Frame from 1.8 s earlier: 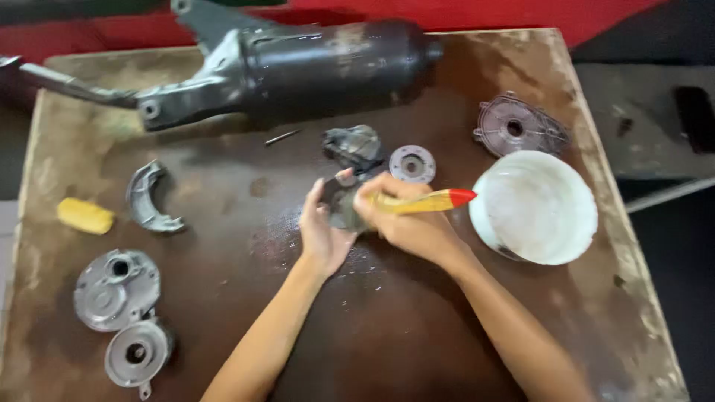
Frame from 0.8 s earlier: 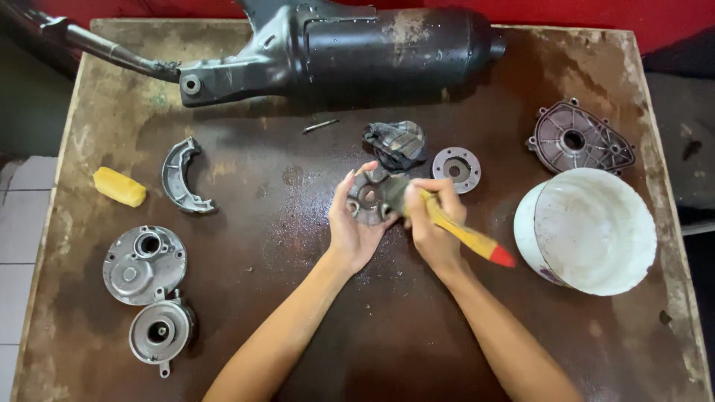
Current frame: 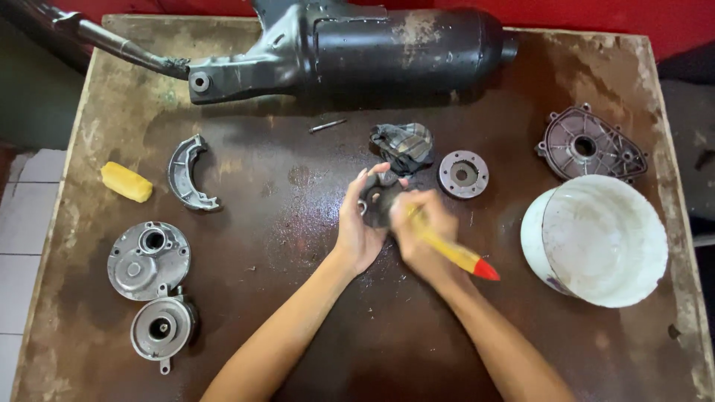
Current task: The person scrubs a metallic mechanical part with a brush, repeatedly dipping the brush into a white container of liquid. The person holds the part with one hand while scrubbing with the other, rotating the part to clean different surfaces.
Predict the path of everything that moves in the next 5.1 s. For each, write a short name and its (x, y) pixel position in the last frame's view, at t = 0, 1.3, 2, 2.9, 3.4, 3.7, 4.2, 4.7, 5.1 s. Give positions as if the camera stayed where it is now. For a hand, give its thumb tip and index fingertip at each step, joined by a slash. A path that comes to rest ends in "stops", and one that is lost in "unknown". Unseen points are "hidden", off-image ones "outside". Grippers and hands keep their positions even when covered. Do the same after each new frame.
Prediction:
yellow paintbrush with red tip: (439, 242) (434, 241) (443, 237) (453, 220) (455, 218) (448, 231) (443, 233) (416, 219) (270, 189)
round notched metal plate: (380, 199) (379, 204) (380, 201) (378, 198) (378, 199) (378, 202) (389, 201) (372, 188) (229, 173)
left hand: (360, 174)/(387, 168) (356, 175)/(384, 168) (357, 175)/(387, 169) (357, 174)/(385, 168) (358, 173)/(387, 167) (356, 175)/(390, 165) (361, 176)/(394, 167) (328, 168)/(346, 173) (179, 165)/(190, 171)
right hand: (411, 197)/(415, 195) (391, 210)/(394, 214) (408, 198)/(411, 195) (407, 199)/(411, 193) (409, 200)/(414, 198) (413, 195)/(420, 193) (412, 194)/(420, 194) (372, 185)/(382, 179) (214, 185)/(220, 177)

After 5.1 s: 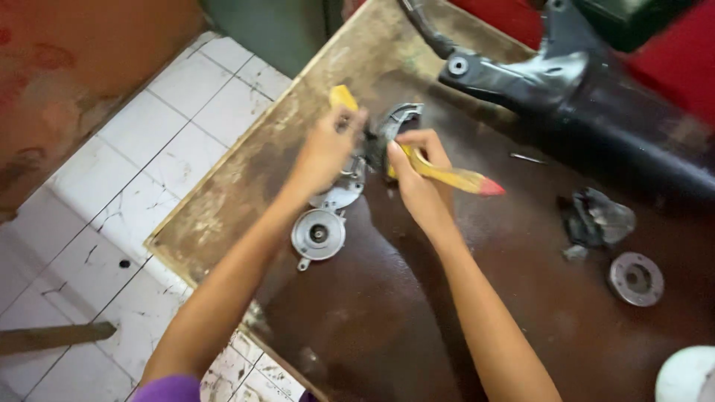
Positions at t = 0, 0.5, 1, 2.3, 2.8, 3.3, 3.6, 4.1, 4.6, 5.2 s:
yellow paintbrush with red tip: (433, 173) (391, 134) (478, 153) (706, 349) (652, 329) (649, 324) (665, 324) (660, 325) (658, 318) (625, 321)
round notched metal plate: (360, 136) (302, 127) (242, 138) stops
curved metal brake shoe: (391, 126) (391, 126) (391, 126) outside outside outside outside outside outside outside
left hand: (362, 114)/(358, 122) (295, 103)/(295, 104) (359, 129)/(346, 94) (578, 223)/(599, 222) (585, 232)/(602, 228) (581, 230)/(602, 223) (564, 226)/(582, 223) (563, 221)/(583, 216) (565, 217)/(583, 212) (568, 220)/(591, 217)
right hand: (391, 145)/(398, 142) (358, 120)/(367, 116) (443, 122)/(444, 125) (643, 291)/(646, 289) (590, 287)/(587, 288) (582, 280)/(581, 283) (620, 267)/(618, 268) (613, 269)/(615, 267) (615, 264)/(615, 263) (573, 275)/(579, 277)

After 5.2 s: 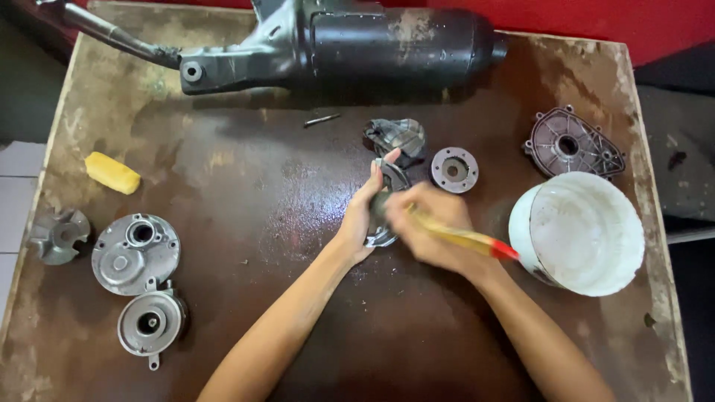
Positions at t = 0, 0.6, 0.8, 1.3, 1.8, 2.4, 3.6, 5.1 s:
yellow paintbrush with red tip: (445, 231) (463, 220) (463, 218) (461, 217) (454, 226) (446, 229) (440, 245) (441, 235)
left hand: (374, 164)/(397, 150) (377, 169)/(395, 153) (365, 163)/(381, 144) stops
right hand: (392, 214)/(397, 213) (418, 186)/(422, 183) (419, 194)/(422, 193) (424, 185)/(425, 183) (412, 202)/(420, 201) (397, 224)/(402, 222) (388, 232)/(394, 226) (394, 217)/(402, 212)

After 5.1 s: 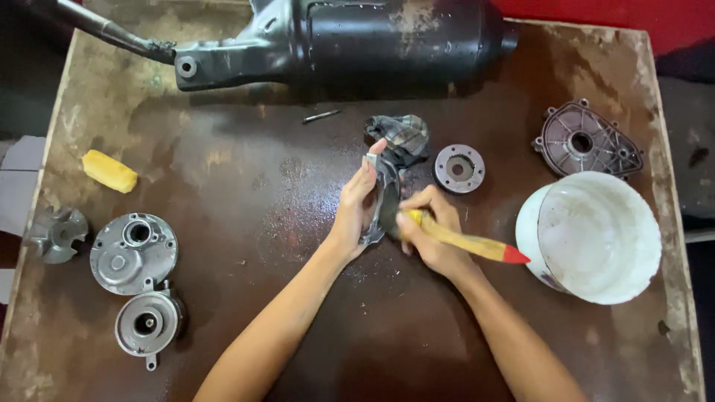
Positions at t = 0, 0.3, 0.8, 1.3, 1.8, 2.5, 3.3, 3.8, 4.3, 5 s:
yellow paintbrush with red tip: (449, 236) (447, 234) (448, 231) (447, 225) (461, 224) (460, 225) (472, 215) (470, 213) (459, 223) (469, 214)
left hand: (367, 160)/(388, 140) (370, 160)/(389, 140) (367, 161)/(384, 141) (367, 161)/(382, 140) (369, 160)/(388, 140) (375, 161)/(396, 144) (382, 165)/(399, 146) (375, 160)/(395, 143) (378, 162)/(397, 147) (384, 165)/(400, 150)
right hand: (400, 216)/(408, 211) (403, 229)/(409, 223) (401, 225)/(406, 219) (404, 223)/(411, 218) (408, 211)/(418, 210) (413, 205)/(421, 204) (435, 184)/(441, 181) (437, 179)/(444, 175) (416, 198)/(423, 195) (429, 184)/(433, 180)

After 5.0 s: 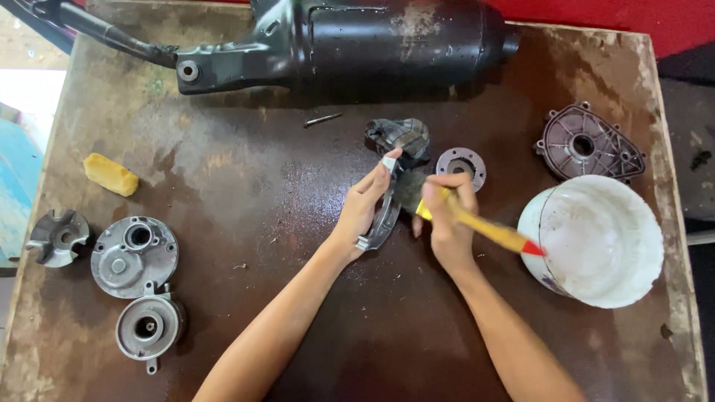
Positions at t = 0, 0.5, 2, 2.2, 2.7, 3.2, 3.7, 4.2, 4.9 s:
yellow paintbrush with red tip: (467, 219) (462, 223) (454, 233) (455, 224) (449, 239) (446, 236) (454, 227) (470, 223) (463, 221)
left hand: (382, 170)/(398, 155) (380, 168)/(396, 153) (382, 169)/(394, 150) (369, 171)/(396, 162) (396, 177)/(399, 151) (395, 180)/(398, 158) (388, 177)/(405, 174) (393, 174)/(396, 193) (389, 178)/(400, 184)
right hand: (428, 189)/(431, 185) (423, 192)/(427, 187) (407, 209)/(416, 203) (412, 203)/(416, 199) (405, 218)/(409, 214) (397, 224)/(401, 219) (407, 214)/(408, 210) (429, 203)/(432, 199) (419, 208)/(419, 205)

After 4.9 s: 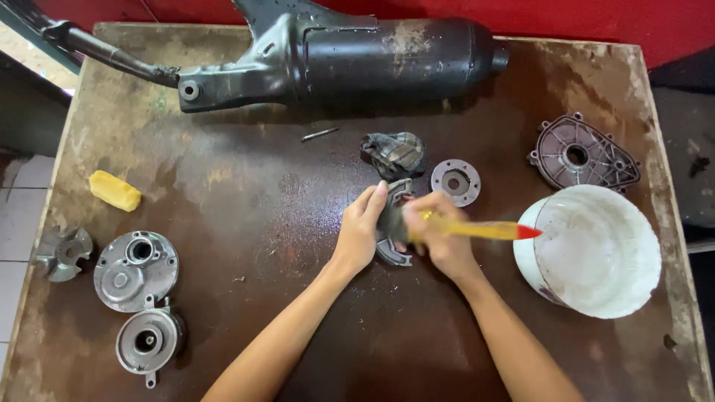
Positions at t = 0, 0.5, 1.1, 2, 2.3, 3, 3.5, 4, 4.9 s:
left hand: (382, 186)/(394, 192) (377, 184)/(393, 194) (373, 181)/(400, 185) (367, 178)/(397, 187) (374, 182)/(394, 190) (377, 181)/(397, 190) (383, 185)/(395, 193) (376, 184)/(393, 192) (384, 186)/(393, 190)
right hand: (413, 216)/(413, 213) (405, 215)/(406, 212) (428, 192)/(429, 184) (407, 216)/(407, 213) (421, 200)/(420, 195) (412, 213)/(414, 213) (416, 207)/(415, 211) (404, 218)/(405, 216) (416, 202)/(420, 198)

